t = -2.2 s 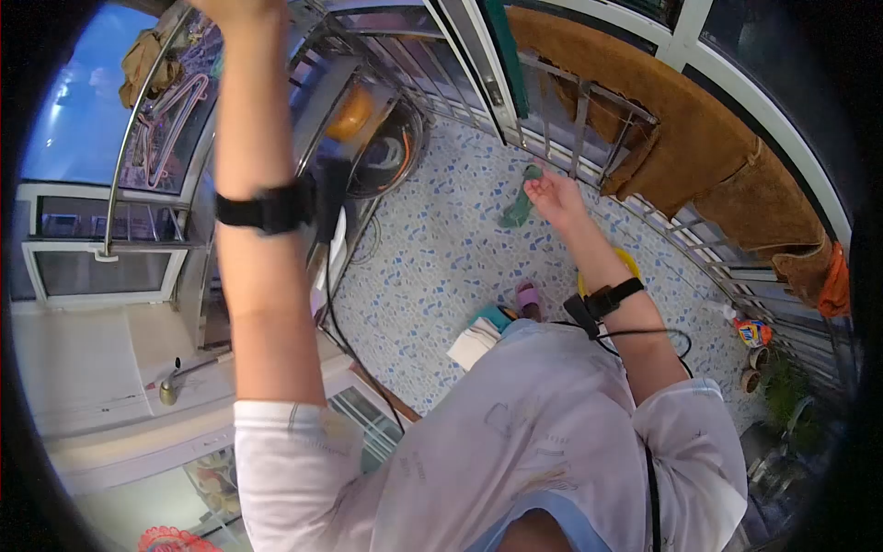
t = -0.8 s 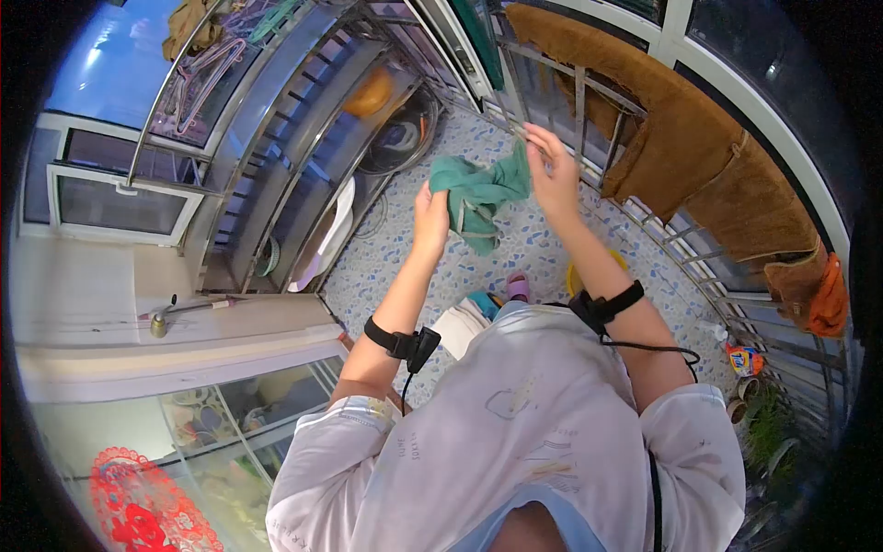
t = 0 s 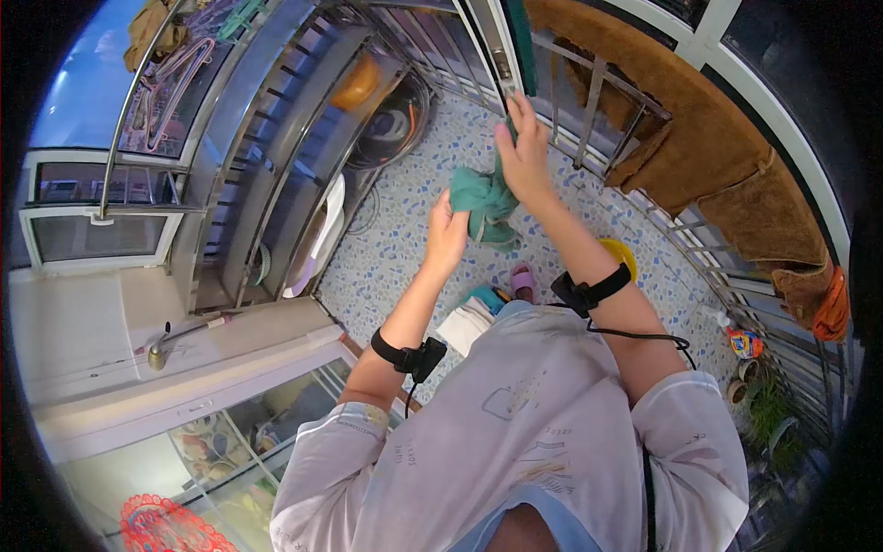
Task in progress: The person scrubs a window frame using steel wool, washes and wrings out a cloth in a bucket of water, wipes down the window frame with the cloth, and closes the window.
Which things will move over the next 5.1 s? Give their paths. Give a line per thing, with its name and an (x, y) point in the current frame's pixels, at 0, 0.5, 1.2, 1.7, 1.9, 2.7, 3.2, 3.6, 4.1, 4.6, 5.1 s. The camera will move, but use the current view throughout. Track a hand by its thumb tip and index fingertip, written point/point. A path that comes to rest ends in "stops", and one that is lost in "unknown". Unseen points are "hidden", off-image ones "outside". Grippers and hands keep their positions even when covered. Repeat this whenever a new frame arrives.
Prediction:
green cloth: (486, 197) (494, 206) (515, 189) (508, 185) (509, 188) (497, 196) (498, 209) (495, 192) outside (487, 113) outside
left hand: (469, 192)/(477, 185) (467, 201)/(474, 194) (486, 201)/(495, 189) (476, 199)/(485, 187) (477, 203)/(486, 192) (466, 212)/(474, 203) (467, 215)/(474, 204) (487, 180)/(491, 164) (444, 190)/(442, 166) (416, 191)/(405, 163) unknown
right hand: (493, 127)/(514, 91) (527, 139)/(545, 126) (537, 96)/(551, 68) (537, 88)/(551, 64) (533, 93)/(545, 79) (528, 85)/(537, 72) (530, 129)/(533, 121) (500, 208)/(503, 169) outside (490, 94)/(505, 62) unknown

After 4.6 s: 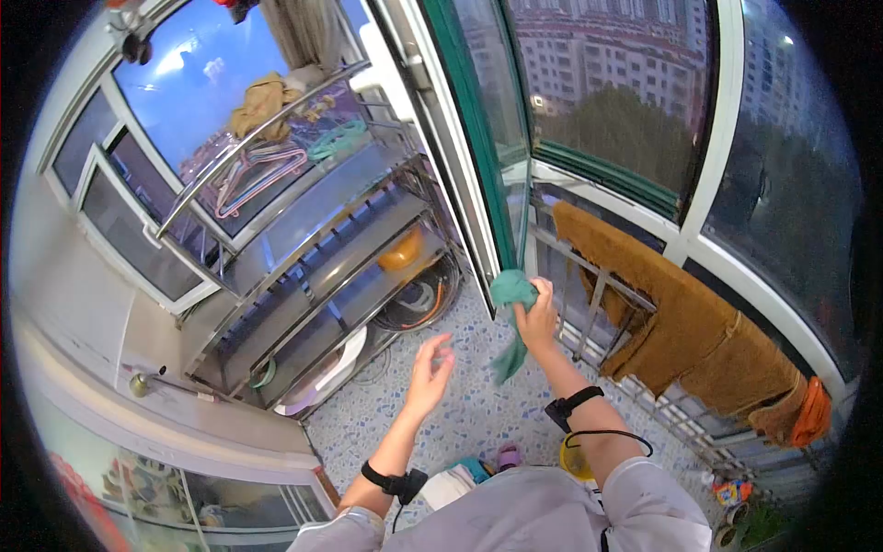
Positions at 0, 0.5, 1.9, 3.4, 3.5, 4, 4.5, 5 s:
green cloth: (512, 310) (476, 232) (477, 136) outside outside outside outside outside
white-framed window sash: (462, 117) (462, 117) (455, 100) (481, 30) (490, 24) (484, 12) (475, 19) (519, 4)
left hand: (452, 357)/(448, 335) (325, 107)/(318, 84) (340, 35)/(362, 35) (350, 34)/(376, 48) (357, 35)/(381, 50) (363, 37)/(386, 52) (366, 31)/(389, 47) (431, 9)/(444, 30)
right hand: (517, 296)/(532, 275) (450, 135)/(437, 95) (426, 3)/outside unknown

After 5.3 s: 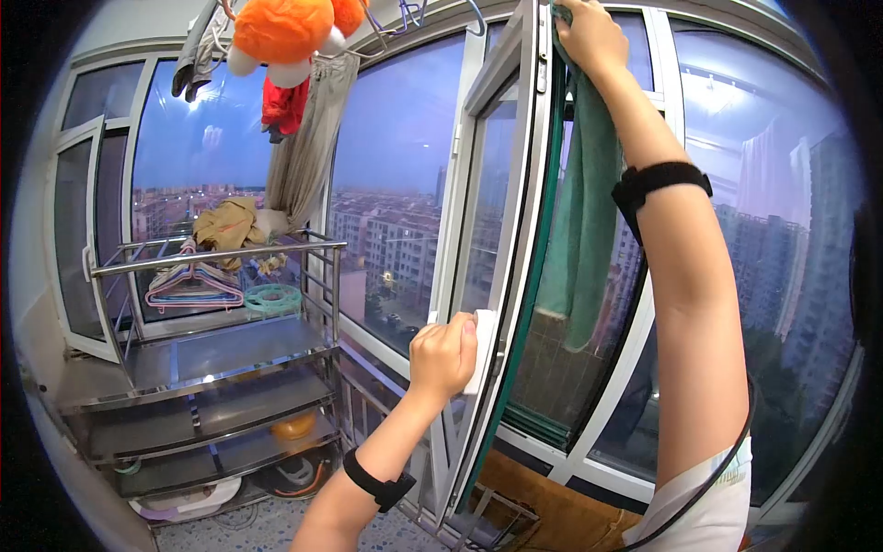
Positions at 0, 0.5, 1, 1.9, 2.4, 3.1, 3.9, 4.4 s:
green cloth: (586, 186) (568, 218) (562, 320) (584, 260) (670, 242) (622, 376) outside outside
white-framed window sash: (499, 269) (496, 275) (502, 285) (496, 288) (496, 280) (497, 293) (487, 362) (482, 387)
right hand: (561, 13)/(560, 5) (549, 47)/(550, 26) (548, 213)/(545, 178) (567, 92)/(542, 69) (657, 70)/(634, 54) (619, 272)/(601, 240) outside outside

